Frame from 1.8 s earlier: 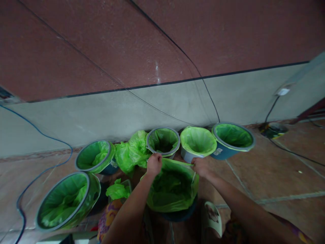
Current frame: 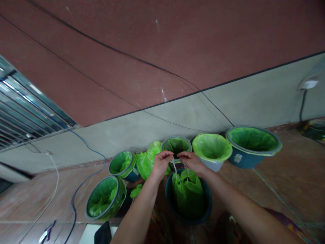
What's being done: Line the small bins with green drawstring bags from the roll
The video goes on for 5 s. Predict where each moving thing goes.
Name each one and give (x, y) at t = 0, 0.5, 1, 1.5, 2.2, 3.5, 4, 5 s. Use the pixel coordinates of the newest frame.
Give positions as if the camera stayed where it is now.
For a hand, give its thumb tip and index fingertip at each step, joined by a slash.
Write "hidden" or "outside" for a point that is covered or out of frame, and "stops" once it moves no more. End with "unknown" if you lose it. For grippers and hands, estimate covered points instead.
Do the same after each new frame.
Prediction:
filled green drawstring bag: (188, 192) (187, 187) (187, 186) (186, 189) (186, 188) (185, 187) stops
left hand: (175, 156)/(174, 155) (183, 160)/(186, 160) (181, 163)/(183, 167) (183, 166)/(185, 170) (189, 167)/(191, 174) (182, 163)/(186, 163) (178, 167)/(182, 169) (184, 163)/(184, 166)
right hand: (179, 161)/(175, 159) (180, 156)/(181, 162) (192, 164)/(195, 163) (188, 171)/(193, 176) (186, 159)/(186, 164) (183, 164)/(183, 165) (190, 158)/(194, 162) (183, 155)/(184, 161)

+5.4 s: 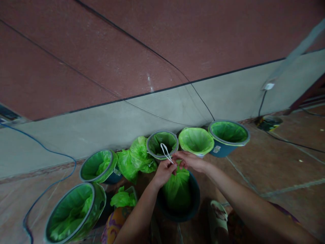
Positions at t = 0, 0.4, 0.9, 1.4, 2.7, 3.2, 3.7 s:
left hand: (179, 164)/(177, 167) (175, 163)/(173, 164) (172, 164)/(174, 161) (174, 164)/(172, 158) (175, 173)/(176, 175) (177, 166)/(171, 156) (175, 175)/(178, 174)
right hand: (174, 153)/(173, 158) (175, 167)/(179, 170) (177, 163)/(178, 167) (172, 165)/(174, 170) (181, 185)/(171, 168) (174, 169)/(175, 172) (172, 160)/(172, 165)

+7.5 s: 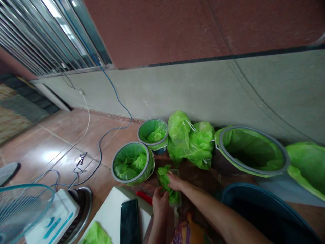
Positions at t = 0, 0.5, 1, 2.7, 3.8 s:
empty green drawstring bag: (167, 182) (183, 162) outside hidden hidden
left hand: (167, 191)/(163, 187) (174, 190)/(162, 180) (272, 195)/(271, 193) unknown
right hand: (169, 186)/(164, 177) (195, 157)/(192, 157) unknown

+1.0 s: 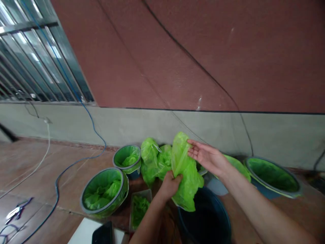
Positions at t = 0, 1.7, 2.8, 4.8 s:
empty green drawstring bag: (185, 171) (288, 210) (264, 195) outside
left hand: (184, 176)/(185, 176) (262, 225)/(263, 203) (215, 184)/(217, 176) (181, 157)/(181, 143)
right hand: (196, 143)/(190, 141) outside/(311, 237) unknown

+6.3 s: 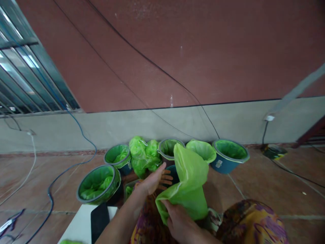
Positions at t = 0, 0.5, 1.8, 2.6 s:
empty green drawstring bag: (187, 183) (187, 196) (135, 220) (167, 159)
left hand: (164, 163)/(172, 174) (173, 185)/(174, 182) (101, 235)/(95, 236) (133, 158)/(133, 146)
right hand: (171, 220)/(159, 201) (159, 217)/(152, 203) (158, 182)/(156, 184) (204, 152)/(199, 140)

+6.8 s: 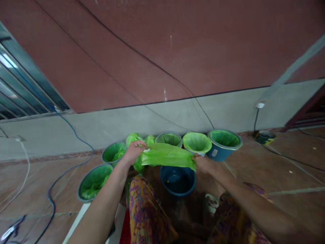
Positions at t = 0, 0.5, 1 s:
empty green drawstring bag: (168, 157) (177, 175) (182, 175)
left hand: (149, 149)/(147, 148) (174, 166)/(174, 169) (182, 172)/(180, 171)
right hand: (194, 162)/(194, 164) (187, 174)/(184, 172) (179, 167)/(179, 163)

